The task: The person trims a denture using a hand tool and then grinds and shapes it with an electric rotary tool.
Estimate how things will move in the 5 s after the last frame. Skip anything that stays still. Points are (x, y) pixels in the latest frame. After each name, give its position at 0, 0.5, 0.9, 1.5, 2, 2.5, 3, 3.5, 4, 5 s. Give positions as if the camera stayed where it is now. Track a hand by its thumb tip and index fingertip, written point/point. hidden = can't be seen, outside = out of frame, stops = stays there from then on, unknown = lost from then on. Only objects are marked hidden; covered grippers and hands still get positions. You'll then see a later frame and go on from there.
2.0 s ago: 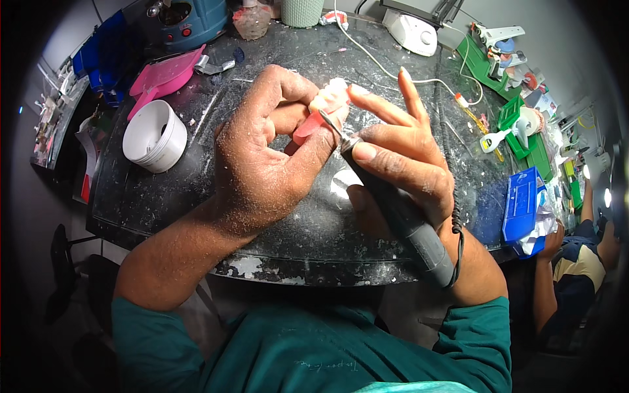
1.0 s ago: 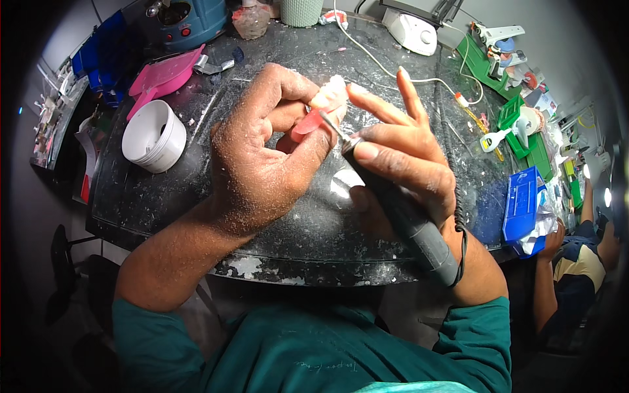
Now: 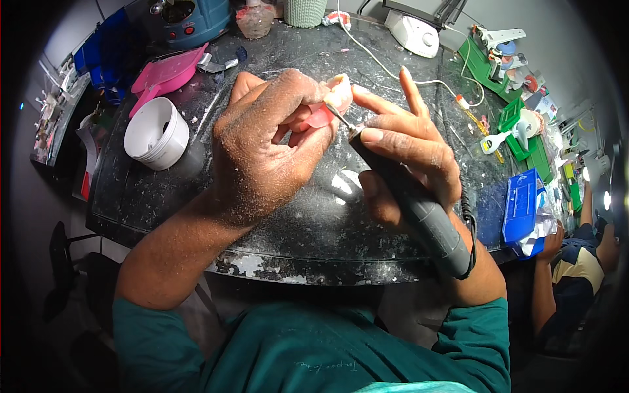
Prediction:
pink denture with white teeth: (332, 101) (331, 100) (332, 100) (329, 101) (328, 101) (326, 101) (325, 100) (343, 99) (351, 84) (351, 82)
dark gray electric rotary handpiece: (411, 201) (416, 199) (416, 200) (403, 204) (401, 208) (397, 209) (399, 206) (424, 166) (457, 161) (418, 175)
left hand: (323, 119)/(318, 99) (324, 118)/(329, 94) (322, 120)/(331, 96) (321, 120)/(313, 105) (327, 115)/(313, 98) (329, 111)/(314, 98) (329, 110)/(315, 97) (342, 113)/(348, 94) (323, 77)/(340, 79) (335, 96)/(341, 93)
right hand: (361, 166)/(372, 134) (363, 167)/(378, 131) (359, 170)/(376, 130) (348, 178)/(362, 137) (348, 177)/(361, 141) (342, 179)/(353, 146) (345, 172)/(356, 143) (367, 124)/(388, 89) (402, 103)/(414, 68) (372, 129)/(398, 99)

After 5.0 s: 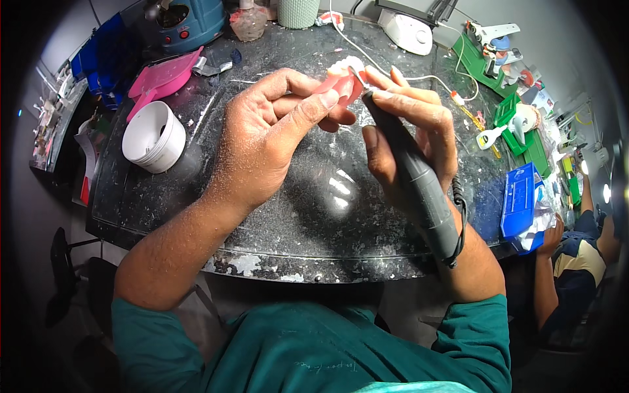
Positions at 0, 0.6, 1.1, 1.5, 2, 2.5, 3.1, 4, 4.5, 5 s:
dark gray electric rotary handpiece: (411, 171) (408, 175) (407, 177) (414, 177) (422, 178) (421, 177) (418, 176) (414, 179) (412, 181) (407, 182)
left hand: (327, 95)/(333, 93) (328, 96)/(335, 87) (327, 92)/(335, 84) (326, 90)/(336, 78) (324, 92)/(334, 81) (324, 91)/(336, 81) (324, 95)/(336, 84) (325, 101)/(333, 94) (323, 101)/(334, 91) (321, 101)/(329, 94)
right hand: (364, 127)/(388, 96) (355, 136)/(371, 107) (358, 137)/(381, 103) (361, 140)/(389, 107) (370, 136)/(396, 108) (372, 140)/(401, 104) (366, 136)/(388, 105) (360, 151)/(386, 110) (356, 151)/(383, 109) (349, 149)/(368, 113)

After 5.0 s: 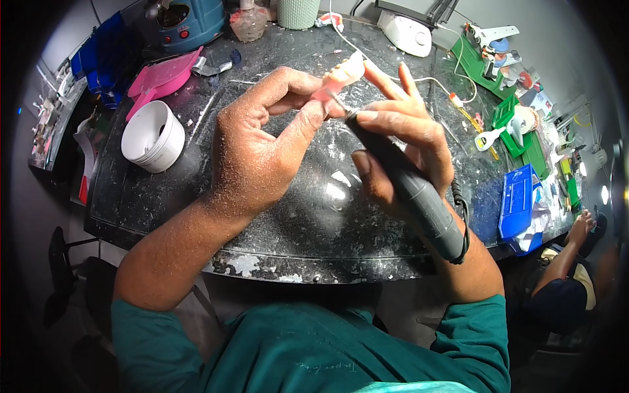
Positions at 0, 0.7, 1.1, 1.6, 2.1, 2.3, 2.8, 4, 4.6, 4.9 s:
left hand: (321, 102)/(329, 95) (319, 101)/(323, 94) (322, 105)/(324, 99) (315, 105)/(320, 93) (311, 107)/(312, 94) (308, 108)/(310, 96) (321, 108)/(316, 99) stops

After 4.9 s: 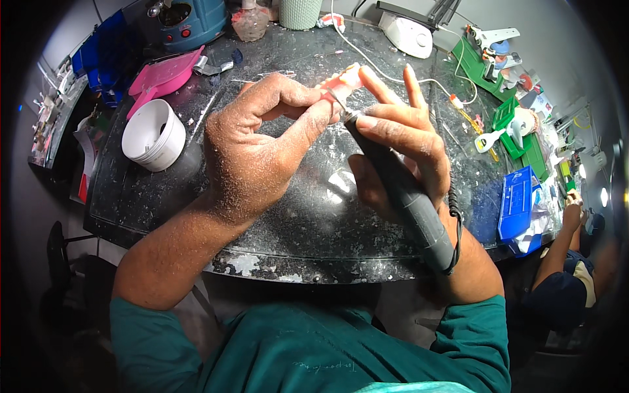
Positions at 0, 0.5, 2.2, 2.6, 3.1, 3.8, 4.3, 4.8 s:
pink denture with white teeth: (338, 84) (339, 86) (343, 82) (348, 87) (365, 87) (364, 92) (358, 113) (333, 78)
dark gray electric rotary handpiece: (400, 190) (399, 190) (407, 187) (442, 178) (416, 173) (447, 143) (438, 149) (463, 174)
left hand: (326, 108)/(319, 102) (327, 105)/(322, 102) (328, 102)/(323, 102) (336, 99)/(336, 95) (351, 97)/(352, 101) (329, 90)/(325, 93) (316, 71)/(349, 100) (287, 65)/(314, 72)
right hand: (346, 152)/(362, 123) (348, 151)/(363, 123) (355, 149)/(368, 124) (385, 128)/(408, 93) (375, 117)/(380, 102) (389, 95)/(405, 70) (375, 98)/(384, 75) (401, 109)/(405, 76)

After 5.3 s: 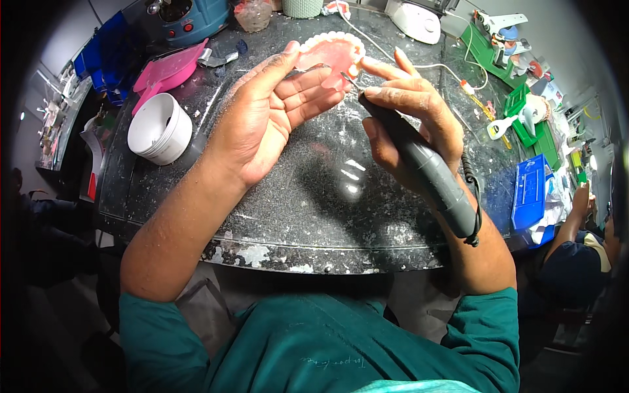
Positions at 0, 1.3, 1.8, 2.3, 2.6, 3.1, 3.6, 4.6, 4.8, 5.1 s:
dark gray electric rotary handpiece: (420, 160) (414, 157) (415, 154) (409, 155) (408, 155) (410, 155) (409, 159) stops
left hand: (285, 45)/(309, 55) (282, 47)/(300, 49) (283, 44)/(298, 50) (288, 47)/(302, 52) (289, 40)/(303, 54) (287, 38)/(298, 52) (280, 38)/(293, 53) (281, 42)/(304, 52) (281, 40)/(303, 49) (282, 44)/(294, 52)
right hand: (367, 113)/(376, 93) (360, 118)/(367, 96) (356, 119)/(365, 93) (355, 117)/(360, 92) (354, 120)/(358, 93) (350, 125)/(353, 98) (353, 127)/(354, 101) (354, 130)/(357, 105) (354, 131)/(356, 105) (357, 127)/(361, 101)

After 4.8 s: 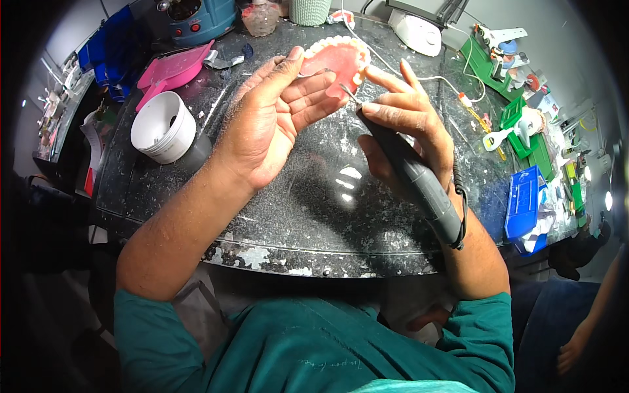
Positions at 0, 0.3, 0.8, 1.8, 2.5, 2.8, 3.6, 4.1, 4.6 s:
pink denture with white teeth: (338, 62) (341, 60) (343, 61) (374, 71) (365, 64) (357, 79) (334, 88) (328, 107) (327, 105)
dark gray electric rotary handpiece: (412, 171) (410, 172) (407, 168) (452, 145) (450, 148) (448, 147) (432, 168) (430, 176) (423, 182)
left hand: (293, 47)/(312, 58) (294, 51)/(305, 59) (303, 48)/(311, 65) (330, 79)/(347, 76) (339, 86)/(344, 72) (361, 101)/(366, 75) (355, 102)/(351, 63) (331, 77)/(349, 77) (309, 70)/(345, 78)
right hand: (358, 139)/(362, 114) (361, 135)/(367, 111) (355, 138)/(365, 110) (399, 93)/(413, 71) (399, 92)/(415, 68) (393, 96)/(405, 72) (392, 119)/(407, 91) (385, 130)/(407, 100) (366, 133)/(385, 110)

